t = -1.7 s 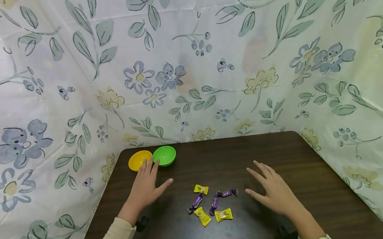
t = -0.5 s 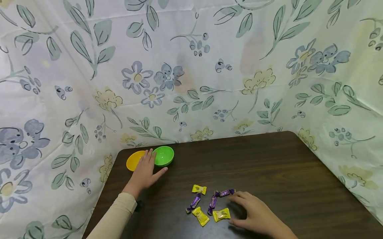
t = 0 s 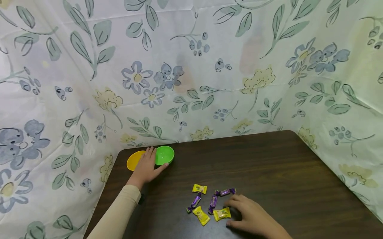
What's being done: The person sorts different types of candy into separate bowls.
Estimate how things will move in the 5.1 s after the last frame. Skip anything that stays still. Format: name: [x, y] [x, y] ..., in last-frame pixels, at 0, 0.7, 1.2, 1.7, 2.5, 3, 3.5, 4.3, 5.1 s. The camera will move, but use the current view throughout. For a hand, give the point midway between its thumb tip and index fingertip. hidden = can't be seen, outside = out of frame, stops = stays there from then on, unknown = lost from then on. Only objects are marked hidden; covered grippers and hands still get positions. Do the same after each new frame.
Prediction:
yellow wrapped candy: [222, 214] [222, 214] [222, 214] [221, 215] [220, 211] [219, 201] [215, 190] [206, 184] [195, 176]
right hand: [223, 217] [221, 219] [220, 220] [219, 219] [219, 216] [218, 206] [214, 194] [206, 187] [194, 180]

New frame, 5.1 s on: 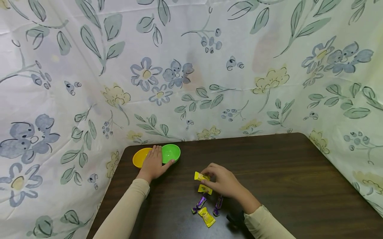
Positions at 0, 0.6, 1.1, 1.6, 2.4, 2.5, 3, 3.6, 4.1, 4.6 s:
yellow wrapped candy: [202, 177] [196, 166] [185, 157] [179, 153] [169, 158] stops
right hand: [201, 181] [195, 169] [185, 159] [178, 154] [183, 153] [186, 154] [195, 170] [204, 190] [206, 193] [205, 193]

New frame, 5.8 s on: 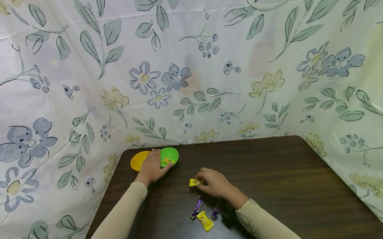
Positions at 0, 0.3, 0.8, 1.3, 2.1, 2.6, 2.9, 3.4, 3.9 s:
yellow wrapped candy: [196, 183] [190, 174] [183, 163] [178, 159] [172, 160] stops
right hand: [195, 185] [190, 176] [182, 165] [178, 160] [171, 156] [177, 158] [181, 164] [192, 179] [205, 203]

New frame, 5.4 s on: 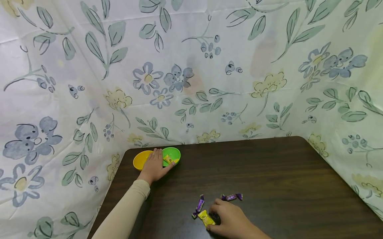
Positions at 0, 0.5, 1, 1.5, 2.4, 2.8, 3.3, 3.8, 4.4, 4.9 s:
yellow wrapped candy: [206, 219] [206, 218] [206, 218] [205, 219] [203, 221] [203, 222] [202, 220] [201, 210] [199, 197] [198, 190]
right hand: [207, 225] [205, 225] [206, 224] [204, 224] [200, 226] [202, 227] [200, 225] [200, 214] [198, 200] [197, 193]

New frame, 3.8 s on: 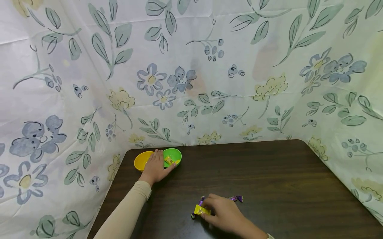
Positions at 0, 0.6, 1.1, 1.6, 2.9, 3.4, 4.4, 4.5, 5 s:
yellow wrapped candy: [202, 211] [201, 198] [200, 191] [197, 184] [184, 161] [181, 158] [172, 159] stops
right hand: [201, 215] [199, 201] [199, 194] [197, 187] [184, 163] [180, 160] [178, 156] [180, 157] [189, 159]

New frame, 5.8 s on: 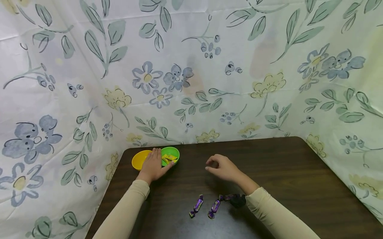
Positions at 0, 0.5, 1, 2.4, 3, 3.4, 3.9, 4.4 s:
right hand: [206, 168] [221, 175] [228, 180] [237, 194] [236, 198] [234, 199] [231, 199] [230, 200]

